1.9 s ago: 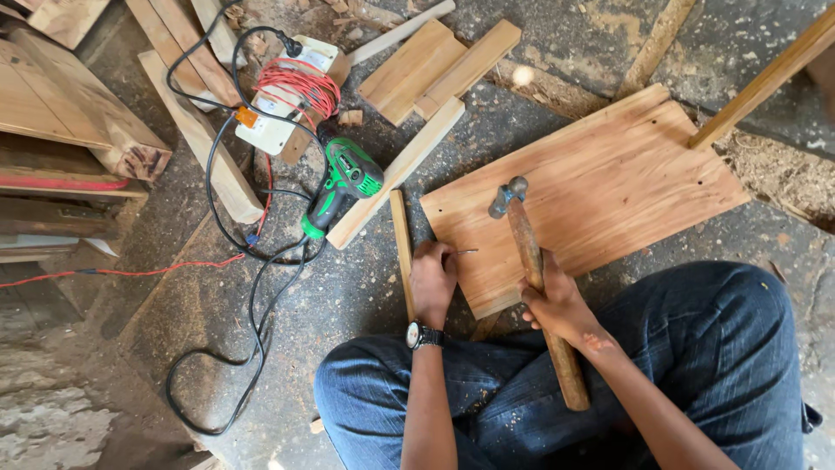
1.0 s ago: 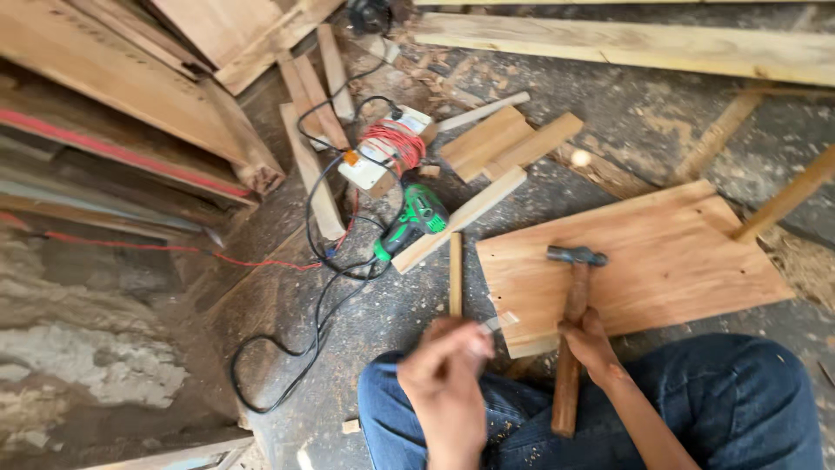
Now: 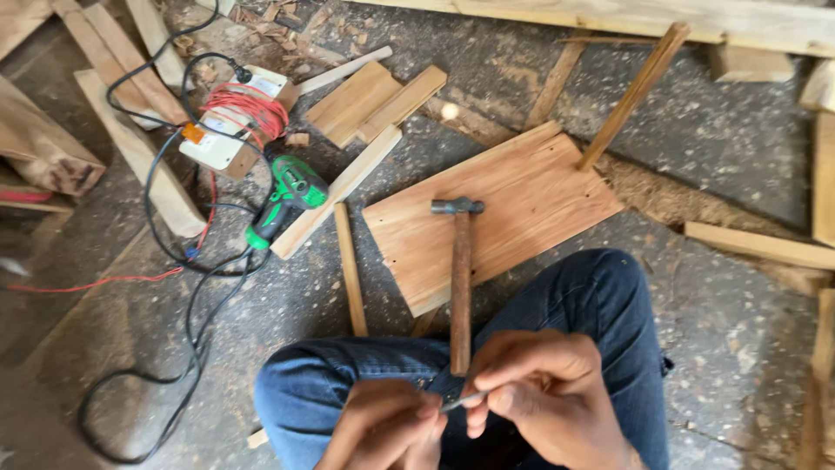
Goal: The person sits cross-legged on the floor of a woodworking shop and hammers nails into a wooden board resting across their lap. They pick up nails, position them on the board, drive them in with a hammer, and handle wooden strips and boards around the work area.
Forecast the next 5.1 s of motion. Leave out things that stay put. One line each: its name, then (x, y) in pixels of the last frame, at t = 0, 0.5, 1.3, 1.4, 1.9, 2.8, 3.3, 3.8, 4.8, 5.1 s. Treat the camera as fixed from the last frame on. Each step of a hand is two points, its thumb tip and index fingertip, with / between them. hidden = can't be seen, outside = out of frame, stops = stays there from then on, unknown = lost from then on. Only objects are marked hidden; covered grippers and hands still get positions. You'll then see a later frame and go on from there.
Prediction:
metal nail: (463, 399) (464, 357) (441, 342) (439, 349) (445, 347) hidden hidden hidden hidden hidden
left hand: (450, 408)/(433, 406) (451, 368)/(436, 366) (409, 353)/(403, 348) (407, 354)/(402, 351) (416, 348)/(410, 346) (347, 272)/(338, 260) (364, 269)/(359, 260) (393, 270)/(394, 265) (419, 266)/(423, 259) (422, 268)/(427, 265)
right hand: (506, 388)/(483, 379) (505, 352)/(486, 338) (461, 344)/(447, 334) (459, 345)/(446, 338) (465, 328)/(455, 325) (402, 325)/(402, 262) (424, 320)/(400, 276) (430, 318)/(413, 302) (435, 326)/(413, 304) (435, 325)/(416, 306)

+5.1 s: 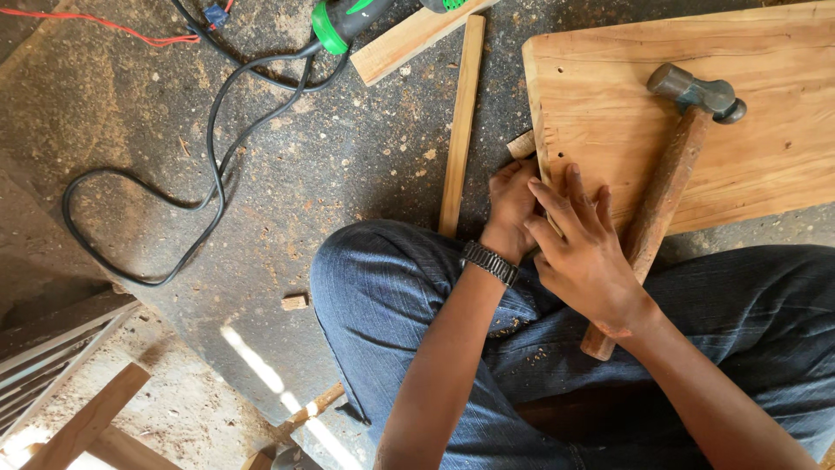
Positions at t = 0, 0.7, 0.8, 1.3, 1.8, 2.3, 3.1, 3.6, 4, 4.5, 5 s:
thin square wooden stick: (462, 128) (462, 128) (462, 128) (462, 128) (462, 128) (462, 128) (462, 128) (462, 128) (462, 121) (467, 112) (475, 126)
left hand: (536, 158)/(545, 156) (524, 155)/(538, 169) (529, 154)/(537, 175) (528, 154)/(531, 174) (501, 141)/(503, 156) (518, 160)/(521, 132) (512, 162)/(524, 135) (505, 155)/(507, 127) (489, 148)/(463, 123) (467, 174)/(447, 139) (475, 169)/(456, 135)
right hand: (544, 254)/(533, 223) (532, 242)/(522, 217) (529, 237)/(523, 209) (545, 177)/(551, 154) (548, 143)/(544, 144) (557, 141)/(557, 141) (555, 143)/(555, 141) (559, 145)/(556, 146) (576, 157)/(577, 142) (549, 161)/(547, 145) (552, 150)/(546, 151)

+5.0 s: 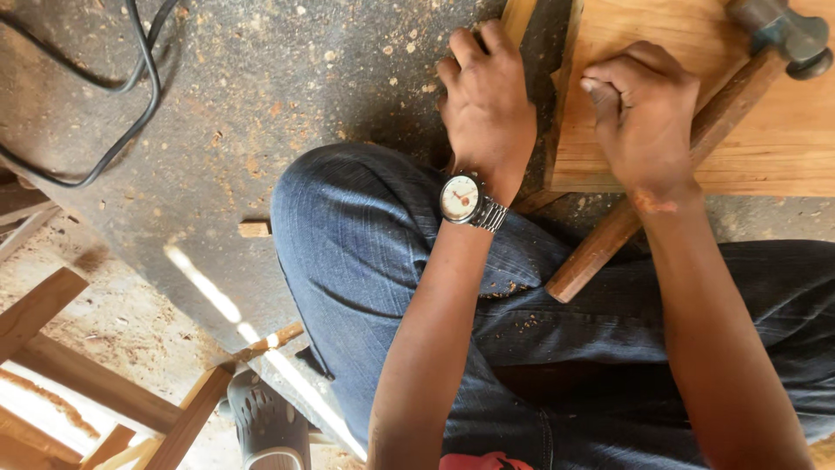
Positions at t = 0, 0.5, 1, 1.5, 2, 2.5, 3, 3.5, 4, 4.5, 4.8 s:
metal nail: (584, 80) (584, 74) (585, 76) hidden hidden hidden (607, 62) (696, 109) (796, 106) (810, 100) (725, 104)
thin square wooden stick: (510, 33) (515, 26) (530, 21) outside (150, 98) (242, 112) (323, 125) stops
pale flat wooden strip: outside outside outside outside outside outside outside outside outside outside (648, 47)
small wooden block: (557, 78) (557, 78) (557, 78) hidden hidden hidden (567, 74) (421, 35) outside stops
wide reddish wooden board: (731, 78) (731, 78) (731, 78) (731, 78) (731, 78) (731, 78) (731, 78) (819, 96) outside outside outside
left hand: (496, 92)/(483, 41) (503, 89)/(489, 48) (518, 74)/(506, 31) (513, 68)/(506, 20) (197, 145)/(175, 108) (399, 5)/outside (537, 77)/(561, 20) outside outside (587, 166)/(562, 133) (583, 208)/(561, 189)
right hand: (602, 83)/(595, 82) (598, 75)/(591, 76) (605, 66)/(601, 63) (632, 162)/(636, 154) (579, 172)/(585, 165) (549, 81)/(551, 71) (635, 67)/(628, 66) (707, 104)/(709, 102) (781, 97)/(796, 93) (812, 94)/(828, 90) (745, 107)/(753, 100)

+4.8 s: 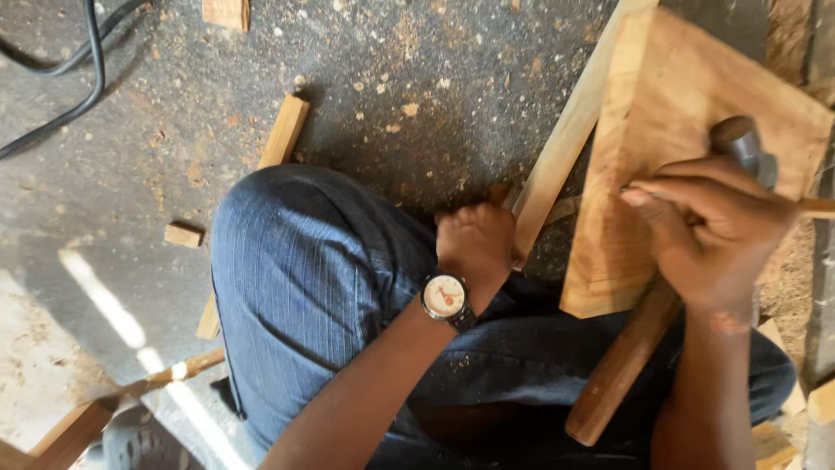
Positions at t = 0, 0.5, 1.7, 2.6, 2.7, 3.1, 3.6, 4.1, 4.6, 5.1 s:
metal nail: (626, 188) (626, 190) hidden hidden hidden (649, 221) (679, 225) (692, 235) (708, 225) (683, 225)
pale flat wooden strip: (571, 131) (567, 150) (594, 68) (578, 128) (594, 98) (623, 131) (631, 122) (640, 134) (657, 141) (652, 151)
wide reddish wooden board: (698, 157) (700, 127) (667, 201) (717, 184) (736, 166) (781, 189) (813, 191) (834, 187) outside (829, 179)
left hand: (514, 258)/(496, 239) (590, 256)/(557, 205) (557, 283)/(574, 241) (540, 213)/(514, 180) (541, 229)/(509, 197) (580, 264)/(550, 228) (600, 268)/(562, 229) (626, 280)/(590, 236) (669, 329)/(633, 241) (639, 288)/(635, 251)
right hand: (640, 193)/(645, 188) (621, 187)/(630, 183) (580, 225)/(584, 215) (616, 207)/(623, 199) (626, 207)/(637, 203) (648, 230)/(644, 225) (674, 240)/(670, 240) (699, 251)/(701, 256) (705, 234)/(703, 239) (693, 236)/(695, 233)

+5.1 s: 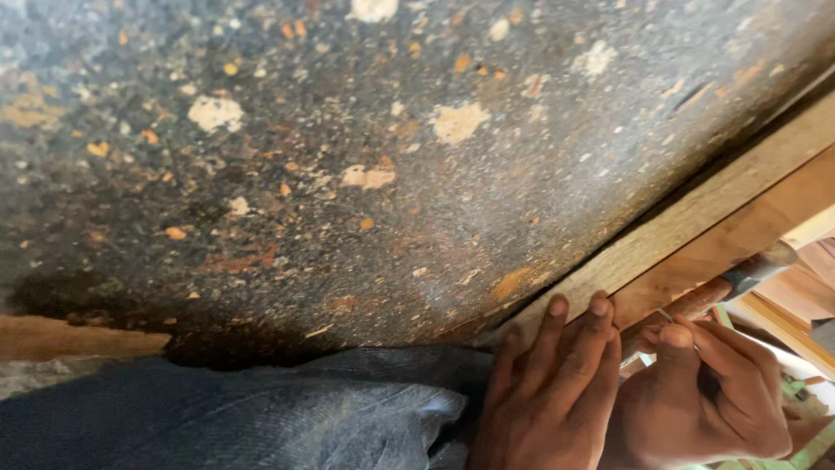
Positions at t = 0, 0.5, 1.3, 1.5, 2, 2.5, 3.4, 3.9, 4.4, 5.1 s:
metal nail: (667, 316) (676, 323) hidden hidden hidden (605, 295) (634, 342) (612, 309) (608, 290) (616, 293)
pale flat wooden strip: (691, 219) (680, 220) (729, 138) (717, 115) (694, 152) (694, 152) (679, 181) (683, 203) (674, 169) (658, 164)
small wooden block: hidden hidden hidden hidden hidden hidden (646, 233) (615, 282) hidden hidden
wide reddish wooden board: (737, 242) (742, 255) (630, 211) (647, 231) (592, 180) (609, 211) (653, 226) (637, 215) (643, 199) (645, 194)
left hand: (609, 400)/(610, 337) (618, 398)/(615, 349) (570, 361)/(564, 310) (550, 340)/(526, 321) (497, 353)/(480, 337) unknown
right hand: (674, 336)/(679, 336) (679, 350)/(673, 355) (598, 277)/(605, 276) (591, 282)/(603, 280) (590, 271)/(594, 262) (611, 305)/(618, 308) (637, 358)/(648, 358) (617, 329)/(631, 321) (606, 314)/(622, 305) (600, 306)/(615, 297)

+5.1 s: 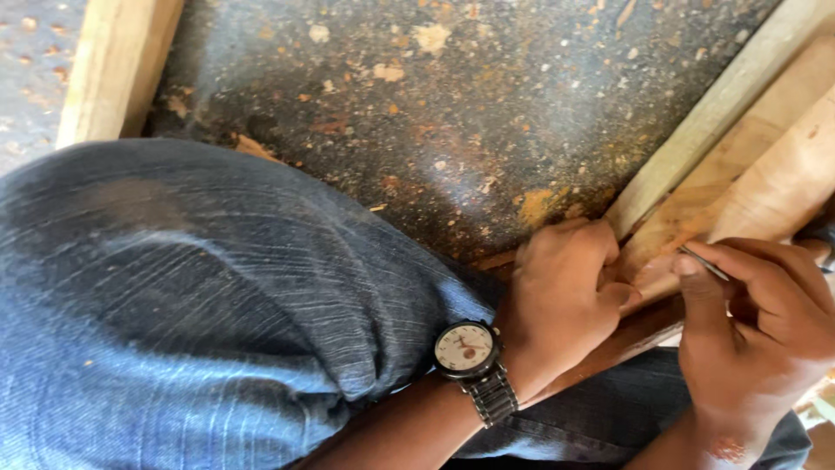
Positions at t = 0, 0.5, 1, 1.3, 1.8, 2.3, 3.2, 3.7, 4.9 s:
metal nail: (699, 261) (714, 271) hidden hidden hidden hidden hidden hidden hidden
thin square wooden stick: (117, 72) (117, 72) (117, 72) (117, 72) outside outside outside outside outside
pale flat wooden strip: (718, 115) (712, 128) outside stops
wide reddish wooden board: (757, 176) (763, 189) (733, 175) stops
left hand: (632, 287)/(609, 263) (637, 290)/(613, 236) (590, 176)/(552, 133) outside outside unknown
right hand: (683, 277)/(698, 265) (684, 259)/(702, 251) (600, 220)/(642, 181) (656, 259)/(737, 224) (568, 393)/(603, 372) unknown

